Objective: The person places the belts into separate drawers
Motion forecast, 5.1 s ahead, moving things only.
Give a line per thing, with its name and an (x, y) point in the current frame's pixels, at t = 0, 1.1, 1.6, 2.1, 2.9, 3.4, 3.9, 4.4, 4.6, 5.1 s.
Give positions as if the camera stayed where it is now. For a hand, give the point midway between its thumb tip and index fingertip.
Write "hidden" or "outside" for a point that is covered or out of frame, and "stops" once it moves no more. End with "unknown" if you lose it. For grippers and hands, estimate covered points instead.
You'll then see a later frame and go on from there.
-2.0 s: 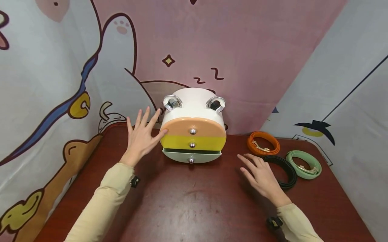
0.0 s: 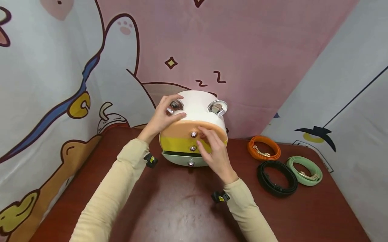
peach-orange drawer with silver knob: (193, 131) (193, 131) (193, 131) (193, 133) (193, 136) (193, 139) (193, 141) (194, 142) stops
right hand: (202, 135) (195, 135) (196, 135) (196, 138) (197, 143) (196, 146) (196, 150) (196, 153) (197, 154) (196, 158)

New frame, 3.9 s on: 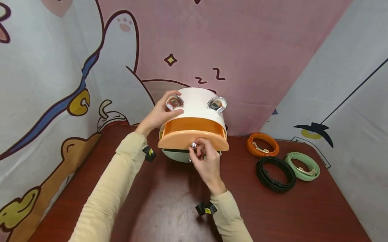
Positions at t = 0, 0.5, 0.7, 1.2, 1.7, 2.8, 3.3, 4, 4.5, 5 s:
peach-orange drawer with silver knob: (193, 136) (194, 138) (194, 139) (194, 141) (194, 144) (192, 148) stops
right hand: (196, 146) (196, 149) (197, 150) (196, 153) (197, 158) (195, 168) (196, 171) (195, 172) (196, 173) (209, 168)

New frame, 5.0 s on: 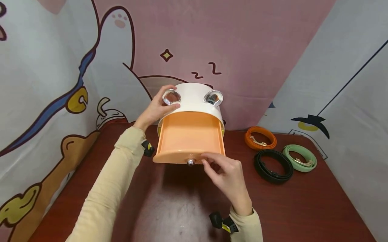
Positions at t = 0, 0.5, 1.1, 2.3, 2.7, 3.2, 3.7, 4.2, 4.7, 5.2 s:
coiled black belt: (273, 166) (273, 166) (273, 166) (273, 166) (273, 166) (273, 166) (271, 165) (269, 165) (263, 165) (254, 161)
right hand: (207, 159) (221, 150) (237, 147) (276, 151) (285, 156) (293, 162) (292, 164) (291, 161) (283, 158) (274, 155)

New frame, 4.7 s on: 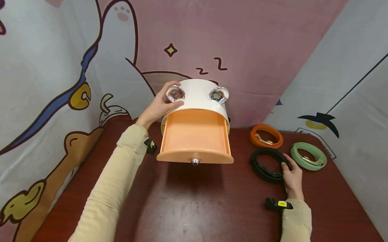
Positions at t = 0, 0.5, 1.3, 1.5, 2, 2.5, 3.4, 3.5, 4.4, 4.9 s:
coiled black belt: (270, 165) (261, 161) (259, 157) (259, 156) (258, 153) (258, 147) (254, 133) (251, 132) (221, 128) (215, 129)
right hand: (289, 158) (281, 154) (279, 147) (278, 145) (277, 140) (276, 132) (268, 114) (265, 113) (231, 110) (225, 114)

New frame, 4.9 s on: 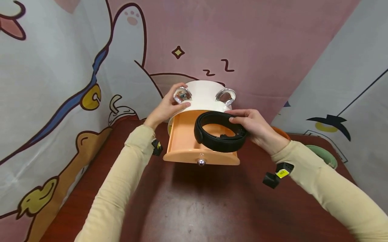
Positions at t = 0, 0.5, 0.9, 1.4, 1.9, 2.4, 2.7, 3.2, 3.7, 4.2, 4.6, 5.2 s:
coiled black belt: (221, 131) (213, 131) (208, 132) stops
right hand: (231, 116) (230, 120) (227, 121) (225, 121) (228, 118) (229, 124) (223, 136) (217, 150) (210, 163) (205, 168) (205, 167) (206, 160)

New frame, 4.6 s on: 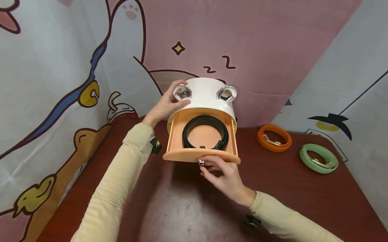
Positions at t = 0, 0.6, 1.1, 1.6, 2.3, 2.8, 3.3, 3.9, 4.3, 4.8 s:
peach-orange drawer with silver knob: (201, 141) (202, 139) (202, 135) (203, 130) (202, 124) (203, 120) stops
right hand: (205, 165) (206, 158) (206, 151) (206, 141) (206, 131) (207, 125) (207, 123) (208, 124) (211, 131) (207, 139)

